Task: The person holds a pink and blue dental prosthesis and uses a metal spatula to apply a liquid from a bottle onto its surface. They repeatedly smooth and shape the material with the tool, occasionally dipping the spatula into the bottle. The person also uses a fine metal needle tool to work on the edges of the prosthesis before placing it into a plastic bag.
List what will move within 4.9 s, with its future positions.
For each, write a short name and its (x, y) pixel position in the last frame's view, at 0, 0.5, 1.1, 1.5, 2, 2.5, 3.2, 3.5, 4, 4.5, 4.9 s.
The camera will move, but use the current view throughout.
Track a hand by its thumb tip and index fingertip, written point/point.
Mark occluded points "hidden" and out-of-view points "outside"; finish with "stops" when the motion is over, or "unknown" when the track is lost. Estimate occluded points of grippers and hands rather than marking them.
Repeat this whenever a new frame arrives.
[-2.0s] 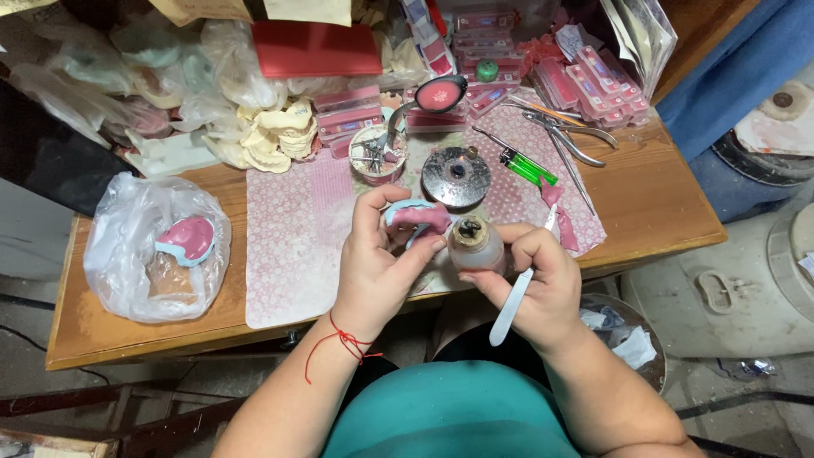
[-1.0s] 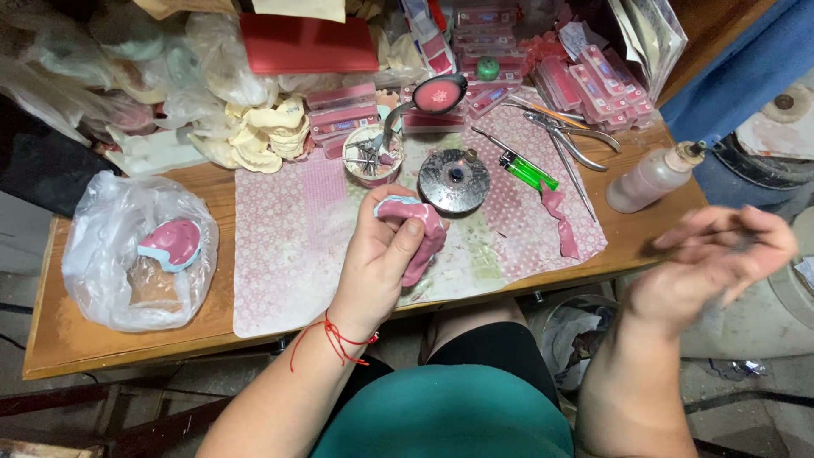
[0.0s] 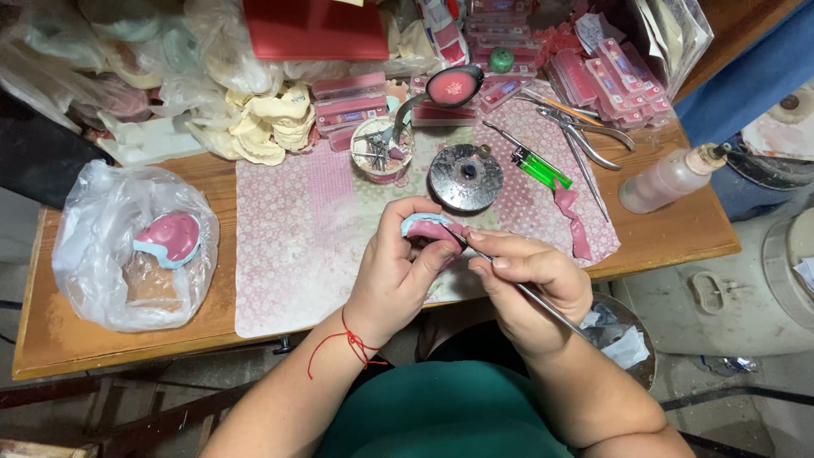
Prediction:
pink wax and blue dental arch model: (432, 230) (434, 232) (427, 231) (422, 231) (434, 239) (418, 230) (466, 250) (469, 243) (460, 237) stops
translucent plastic bottle with nozzle: (668, 179) (668, 179) (668, 179) (668, 179) (668, 179) (668, 179) (668, 179) (672, 176) (502, 280) (502, 284) (520, 275)
flat metal spatula knife: (524, 288) (519, 283) (518, 299) (510, 303) (530, 276) (553, 285) (751, 327) (681, 223) (553, 321) (547, 327) (559, 325)
left hand: (448, 243)/(434, 212) (447, 237)/(436, 210) (437, 239)/(425, 215) (429, 233)/(418, 208) (444, 243)/(432, 214) (413, 218)/(408, 197) (452, 251)/(454, 219) (457, 256)/(452, 220) (465, 260)/(433, 209) (469, 265)/(429, 213) (457, 264)/(418, 214)
right hand: (462, 263)/(490, 272) (476, 265)/(495, 274) (472, 271)/(490, 283) (468, 272)/(484, 283) (469, 237)/(476, 230) (492, 239)/(536, 250) (724, 269)/(759, 288) (637, 187)/(702, 192) (483, 314)/(544, 300) (486, 306)/(548, 313) (503, 296)/(560, 307)

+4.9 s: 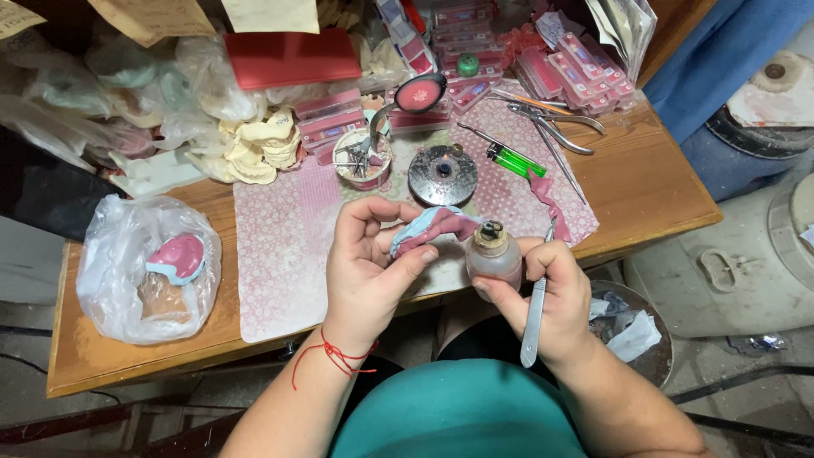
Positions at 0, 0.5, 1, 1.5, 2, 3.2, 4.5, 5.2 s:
pink wax and blue dental arch model: (434, 228) (441, 235) (441, 236) (444, 249) (439, 248) (441, 245) (437, 235) (442, 251)
translucent plastic bottle with nozzle: (493, 256) (646, 175) (637, 156) stops
flat metal spatula knife: (537, 300) (658, 234) (715, 238) (552, 275) (539, 286) (526, 274) (548, 271) (521, 288)
left hand: (432, 251)/(393, 209) (434, 246)/(426, 217) (450, 247)/(445, 218) (461, 262)/(466, 223) (458, 265)/(460, 232) (454, 259)/(449, 224) (448, 250)/(438, 213) (461, 275)/(451, 239)
right hand: (483, 280)/(536, 284) (618, 189)/(677, 195) (737, 207)/(726, 175) (494, 273)/(496, 253) (487, 280)/(505, 269) (472, 259)/(486, 261) (505, 259)/(522, 256) (470, 242)/(498, 265)

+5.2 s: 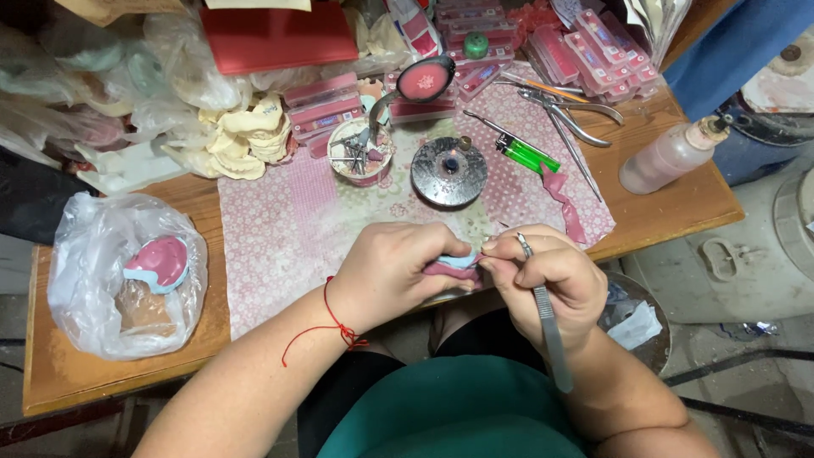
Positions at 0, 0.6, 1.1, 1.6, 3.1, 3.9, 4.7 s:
pink wax and blue dental arch model: (454, 266) (452, 264) (441, 250) (436, 252) (439, 262) (450, 269) (445, 229)
flat metal spatula knife: (544, 312) (716, 322) (541, 310) (517, 320) (546, 316) (552, 327) (675, 200)
left hand: (475, 290)/(464, 252) (462, 275)/(456, 245) (461, 262)/(447, 238) (452, 262)/(450, 233) (462, 280)/(454, 247) (463, 289)/(456, 249) (452, 243)/(441, 208)
right hand: (486, 257)/(519, 285) (661, 281)/(693, 279) (494, 294)/(506, 271) (457, 289)/(484, 301) (472, 289)/(498, 301) (500, 295)/(522, 302) (639, 168)/(702, 178)

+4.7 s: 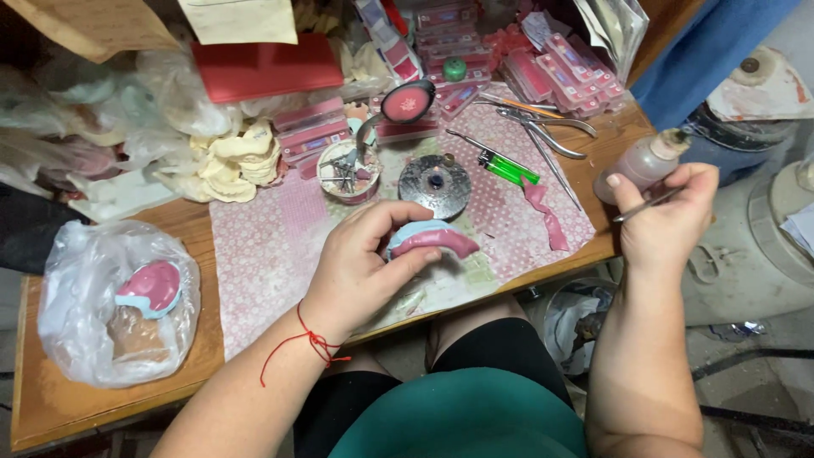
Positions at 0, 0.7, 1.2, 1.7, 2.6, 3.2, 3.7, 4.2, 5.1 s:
pink wax and blue dental arch model: (431, 239) (417, 226) (417, 228) (419, 226) (409, 243) (415, 244) (418, 248) stops
translucent plastic bottle with nozzle: (640, 168) (468, 247) (479, 248) (479, 248) (641, 163) (621, 162) stops
flat metal spatula knife: (649, 204) (502, 288) (510, 296) (517, 290) (654, 205) (572, 281) (500, 294) (502, 280) (507, 288)
left hand: (439, 252)/(427, 219) (427, 245)/(387, 197) (436, 251)/(384, 194) (443, 261)/(388, 205) (432, 241)/(421, 235) (435, 254)/(417, 226) (428, 250)/(421, 228) (426, 250)/(423, 231) (435, 257)/(429, 230)
right hand: (613, 176)/(671, 182) (456, 274)/(509, 268) (462, 273)/(518, 272) (468, 274)/(522, 272) (617, 174)/(673, 183) (548, 260)/(538, 232) (442, 268)/(460, 278) (444, 264)/(464, 270) (454, 270)/(471, 277)

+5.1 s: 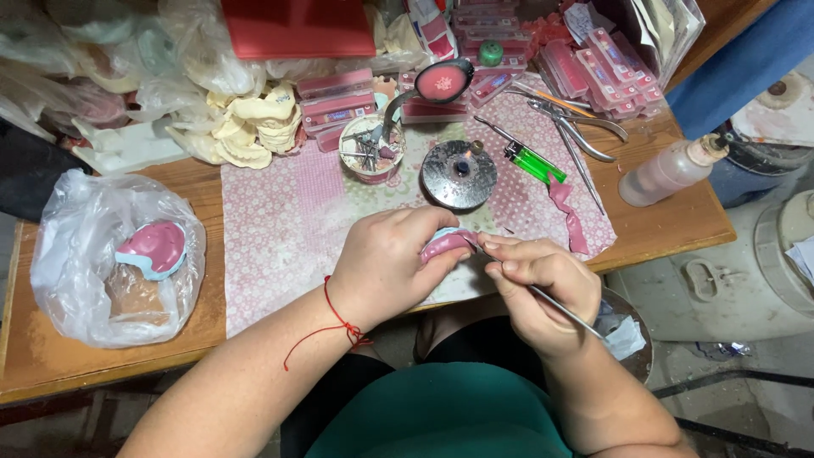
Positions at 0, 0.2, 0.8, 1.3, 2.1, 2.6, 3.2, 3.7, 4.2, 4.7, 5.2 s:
flat metal spatula knife: (537, 290) (533, 299) (538, 303) (527, 293) (522, 289) (514, 283) (566, 275) (573, 320) (724, 337) (616, 315) (732, 288)
twisted pink wax strip: (567, 216) (567, 216) (567, 216) (567, 216) (567, 216) (567, 216) (567, 216) (567, 216) (567, 216) (609, 237) hidden
left hand: (460, 251)/(458, 222) (460, 248)/(454, 218) (460, 237)/(457, 206) (458, 235)/(455, 214) (458, 232)/(453, 208) (451, 223)/(467, 217) (455, 236)/(466, 228) (464, 249)/(460, 225) (454, 242)/(455, 233) (433, 237)/(445, 212) (446, 247)/(460, 207)
right hand: (482, 266)/(499, 275) (483, 266)/(496, 280) (480, 268)/(503, 279) (477, 260)/(499, 271) (477, 259)/(496, 271) (468, 253)/(487, 264) (534, 239)/(531, 234) (512, 253)/(561, 285) (691, 273)/(716, 296) (592, 248)/(610, 253) (700, 233)/(737, 252)

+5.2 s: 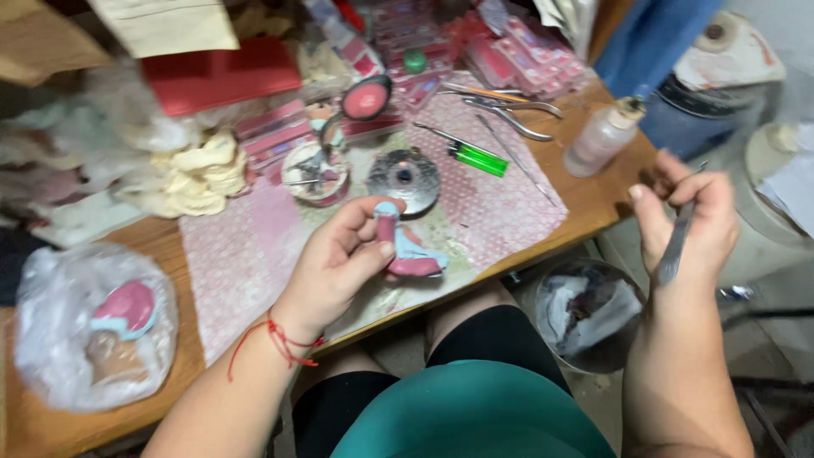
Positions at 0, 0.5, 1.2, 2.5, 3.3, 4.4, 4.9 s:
pink wax and blue dental arch model: (402, 246) (395, 250) (387, 252) (390, 239) (397, 264) (380, 239) (379, 238)
translucent plastic bottle with nozzle: (603, 137) (598, 147) (437, 244) (589, 145) stops
flat metal spatula knife: (678, 234) (620, 198) (487, 280) (505, 251) (457, 280) (438, 305) (437, 301)
left hand: (392, 249)/(399, 209) (379, 235)/(393, 202) (377, 219)/(367, 204) (369, 220)/(386, 207) (374, 231)/(401, 222) (366, 231)/(383, 209) (365, 229)/(381, 209)
right hand: (638, 187)/(675, 198) (574, 165)/(631, 161) (438, 265)/(479, 260) (467, 245)/(489, 216) (408, 274)/(430, 264) (384, 266)/(400, 280) (385, 259)/(398, 275)

